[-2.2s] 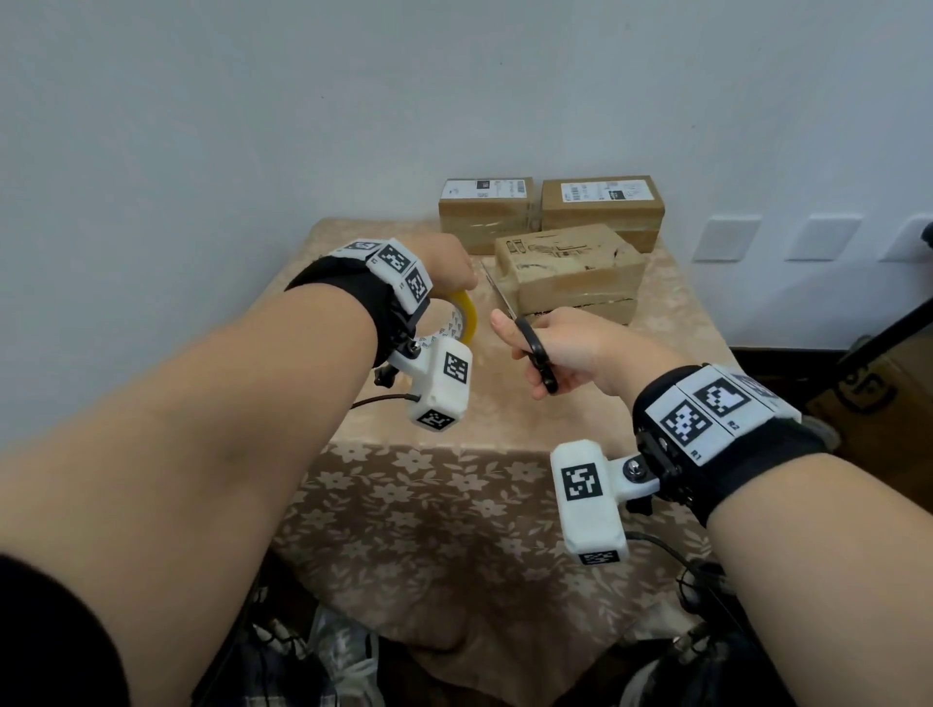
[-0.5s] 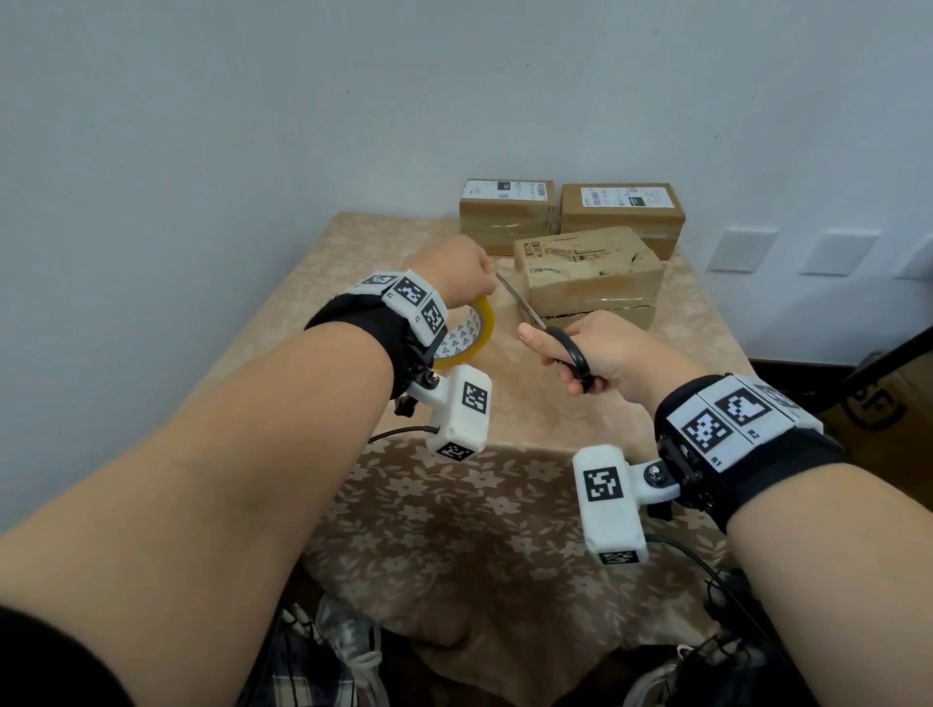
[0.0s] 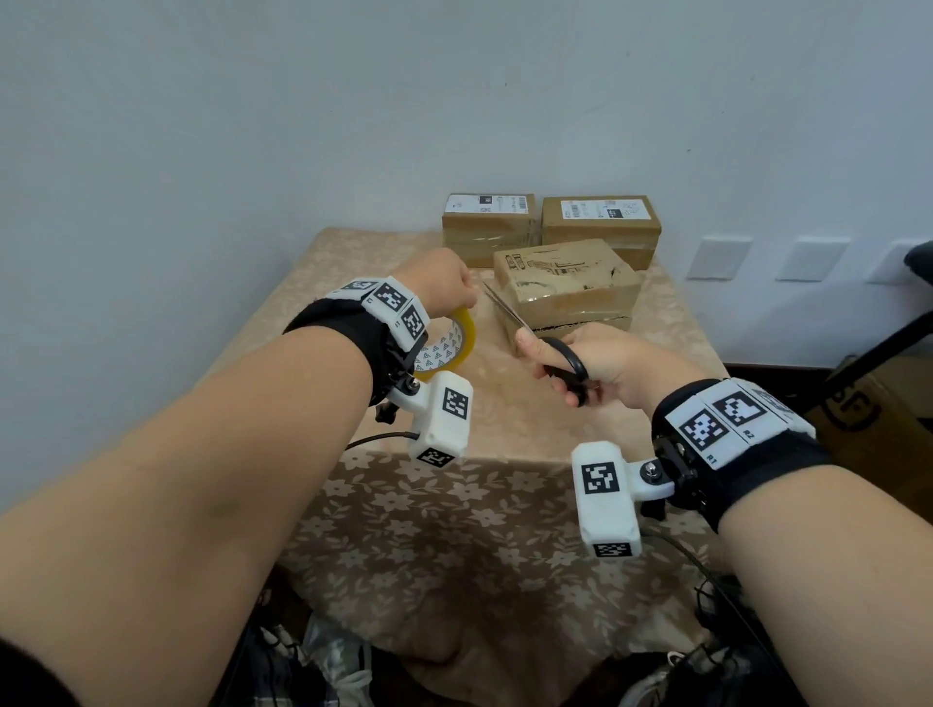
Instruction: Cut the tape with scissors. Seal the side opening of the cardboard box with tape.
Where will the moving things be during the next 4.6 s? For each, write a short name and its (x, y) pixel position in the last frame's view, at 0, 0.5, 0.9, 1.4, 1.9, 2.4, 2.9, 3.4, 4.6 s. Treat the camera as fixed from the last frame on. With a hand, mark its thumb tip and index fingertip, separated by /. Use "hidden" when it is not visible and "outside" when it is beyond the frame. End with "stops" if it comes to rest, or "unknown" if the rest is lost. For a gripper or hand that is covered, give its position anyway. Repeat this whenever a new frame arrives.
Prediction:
yellow tape roll: (440, 343) (421, 340) (462, 319) (483, 320) (495, 320) (492, 314) (421, 309) (470, 323) (487, 322)
black-handled scissors: (535, 334) (541, 362) (585, 343) (615, 343) (620, 341) (612, 370) (449, 361) (462, 361) (462, 361)
worn cardboard box with black print: (566, 289) (545, 282) (588, 284) (588, 284) (588, 284) (588, 284) (588, 284) (582, 286) (582, 289)
left hand: (469, 297)/(459, 308) (459, 280)/(451, 295) (513, 283)/(503, 295) (525, 275)/(517, 285) (535, 273)/(532, 288) (523, 257)/(519, 273) (402, 234)/(403, 253) (495, 269)/(477, 262) (512, 267)/(496, 260)
right hand: (511, 326)/(533, 378) (495, 378)/(538, 393) (565, 388)/(613, 378) (592, 391)/(615, 371) (603, 412)/(607, 357) (613, 403)/(612, 367) (478, 350)/(495, 372) (565, 326)/(569, 267) (559, 291)/(568, 267)

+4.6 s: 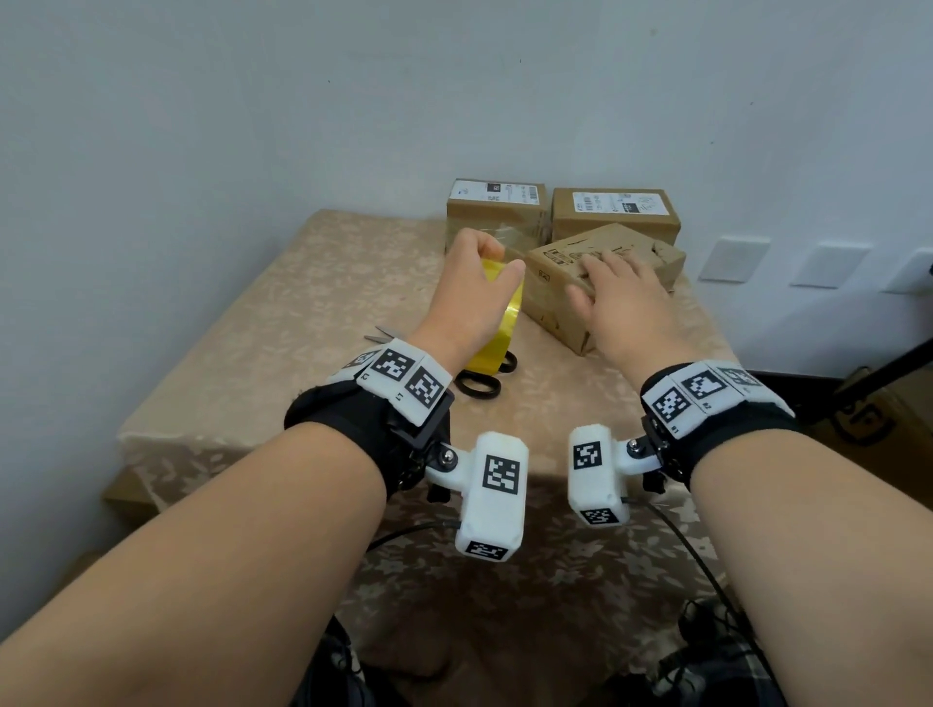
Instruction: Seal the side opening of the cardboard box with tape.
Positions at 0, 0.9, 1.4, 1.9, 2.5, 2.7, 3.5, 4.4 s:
yellow tape roll: (496, 318) (494, 331) (478, 331) (500, 337) (503, 333) (499, 324) (497, 326) (506, 335)
worn cardboard box with black print: (601, 286) (594, 290) (598, 303) (629, 337) (617, 336) (617, 336) (617, 336) (625, 340)
left hand: (526, 257)/(508, 248) (525, 256)/(511, 258) (496, 250)/(500, 260) (530, 259)/(533, 269) (557, 269)/(553, 257) (538, 308)/(502, 231) (553, 293)/(544, 263) (560, 299)/(560, 283)
right hand: (573, 286)/(583, 261) (593, 268)/(639, 246) (554, 296)/(600, 222) (570, 308)/(636, 288) (546, 255)/(550, 276) (551, 254)/(552, 272) (581, 242)/(590, 262) (577, 291)/(577, 267)

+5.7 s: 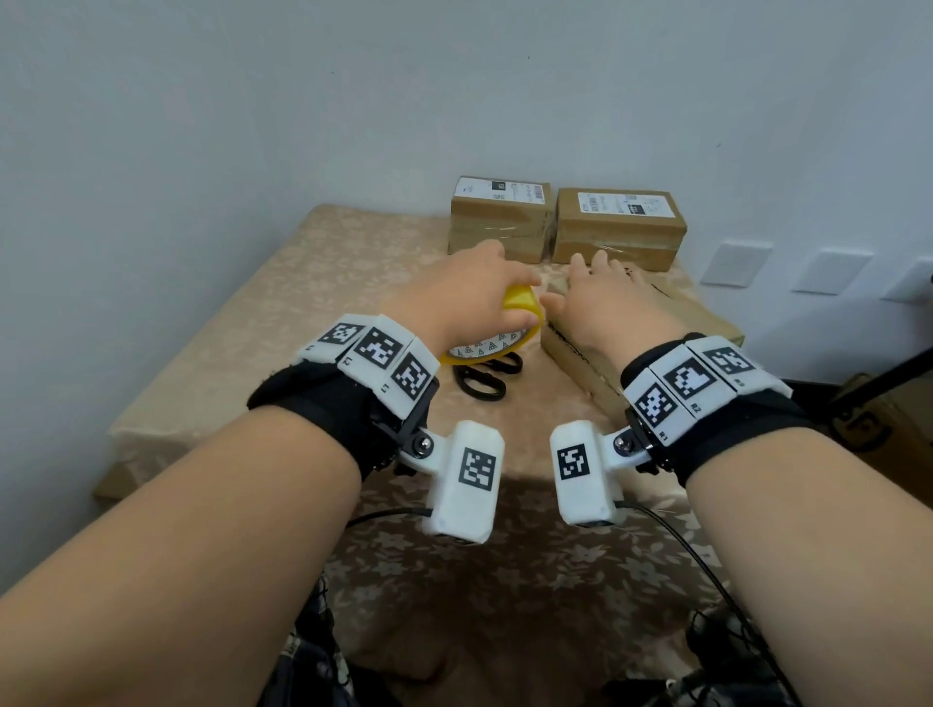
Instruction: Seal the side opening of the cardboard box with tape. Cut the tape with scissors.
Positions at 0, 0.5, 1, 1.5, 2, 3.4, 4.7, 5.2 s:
yellow tape roll: (493, 327) (487, 311) (505, 285) (500, 286) (495, 312) (462, 331) (449, 347) (451, 348)
black-handled scissors: (464, 367) (464, 367) (470, 365) (543, 369) (690, 320) (557, 244) (614, 286) (564, 253)
worn cardboard box with black print: (639, 335) (641, 340) (601, 329) stops
left hand: (537, 314)/(538, 268) (518, 306)/(511, 245) (544, 284)/(531, 233) (532, 285)/(529, 232) (531, 283)/(517, 239) (491, 301)/(485, 258) (498, 289)/(468, 305) (508, 294)/(481, 271)
right hand: (546, 291)/(579, 252) (560, 270)/(560, 257) (493, 373)/(508, 381) (562, 372)/(558, 338) (693, 356)/(681, 324) (546, 274)/(578, 243) (551, 279)/(569, 293) (546, 286)/(587, 268)

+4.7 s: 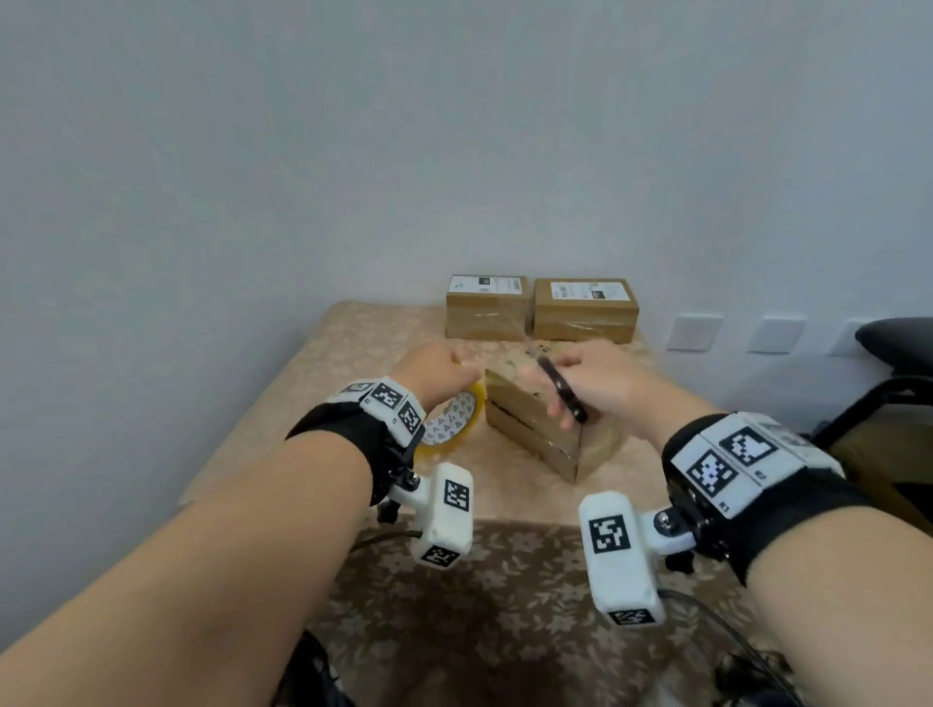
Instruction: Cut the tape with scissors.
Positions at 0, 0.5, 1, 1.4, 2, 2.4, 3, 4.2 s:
yellow tape roll: (448, 417) (450, 418) (441, 423) (459, 395) (454, 394) (445, 414) (452, 404) (420, 421)
black-handled scissors: (551, 372) (530, 346) (534, 340) (542, 329) (539, 372) (534, 413) (522, 395) (521, 433)
left hand: (483, 371)/(461, 384) (491, 374)/(470, 356) (482, 388)/(459, 389) (489, 370)/(472, 346) (483, 372)/(465, 350) (472, 383)/(451, 385) (471, 366)/(449, 379) (447, 362)/(447, 372)
right hand: (517, 365)/(533, 373) (521, 366)/(551, 350) (527, 360)/(552, 352) (537, 352)/(559, 358) (513, 366)/(536, 405) (506, 396)/(531, 450) (493, 383)/(520, 422) (503, 449)/(540, 459)

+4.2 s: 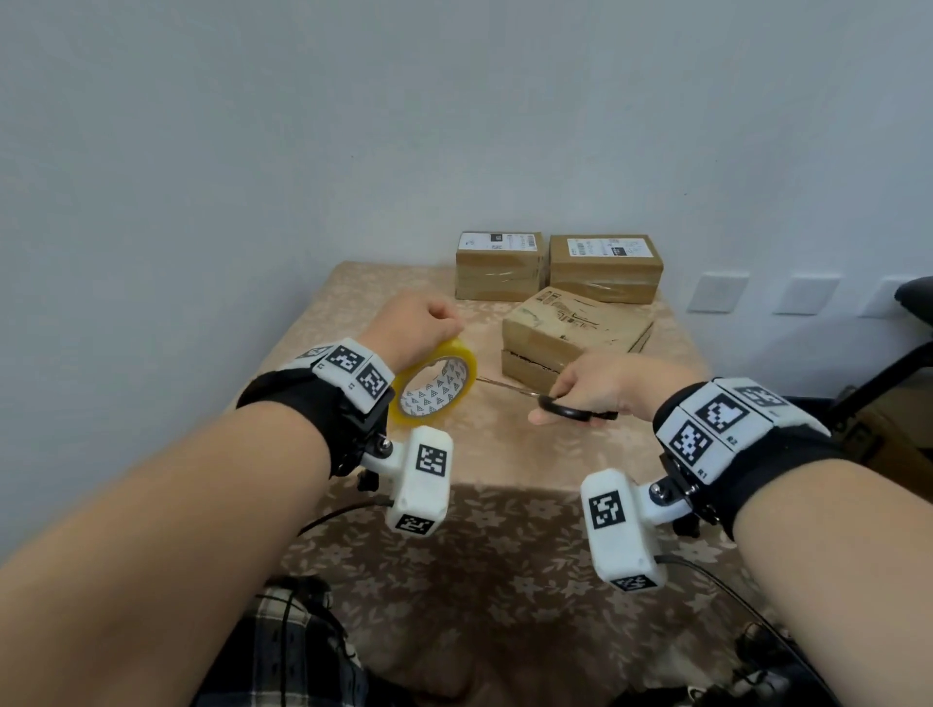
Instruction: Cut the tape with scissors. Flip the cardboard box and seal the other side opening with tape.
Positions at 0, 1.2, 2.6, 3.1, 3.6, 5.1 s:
yellow tape roll: (432, 383) (441, 344) (462, 365) (473, 360) (407, 354) (421, 359)
black-handled scissors: (539, 396) (470, 400) stops
worn cardboard box with black print: (576, 341) (570, 344) (572, 353) (572, 353) (571, 349) (591, 357)
left hand: (459, 321)/(460, 332) (452, 312)/(456, 315) (484, 330)/(486, 323) (495, 337)/(491, 320) (463, 345)/(458, 328) (558, 315)/(548, 309)
right hand: (521, 413)/(558, 424) (499, 326)/(511, 308) (500, 327)/(494, 320) (500, 332)/(513, 348) (546, 339)/(558, 311) (600, 336)/(588, 317)

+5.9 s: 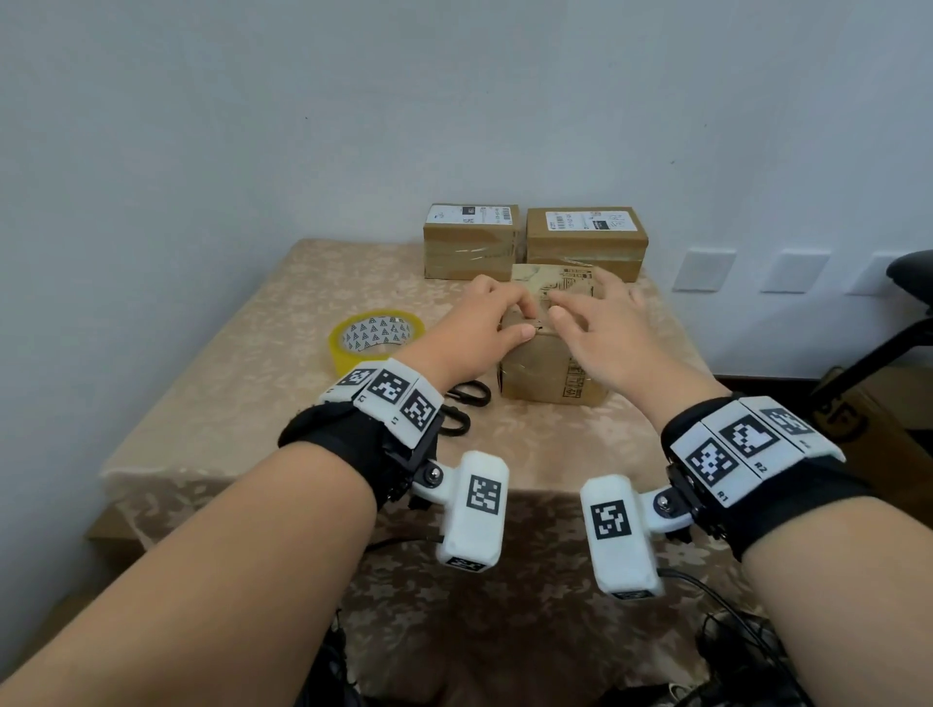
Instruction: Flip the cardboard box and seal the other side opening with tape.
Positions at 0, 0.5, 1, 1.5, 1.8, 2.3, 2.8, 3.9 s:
yellow tape roll: (376, 344) (376, 346) (439, 290) (452, 310) (462, 296) (433, 326) (457, 329) (463, 346)
left hand: (534, 325)/(535, 316) (420, 359)/(399, 341) (438, 272)/(433, 295) (488, 284)/(459, 250) (487, 286)/(460, 242) (462, 267)/(465, 303) (499, 274)/(485, 289) (515, 291)/(495, 302)
right hand: (551, 308)/(541, 294) (536, 303)/(518, 298) (494, 244)/(480, 261) (512, 275)/(514, 295) (524, 269)/(520, 289) (548, 271)/(552, 286) (563, 288)/(566, 308) (554, 336)/(539, 289)

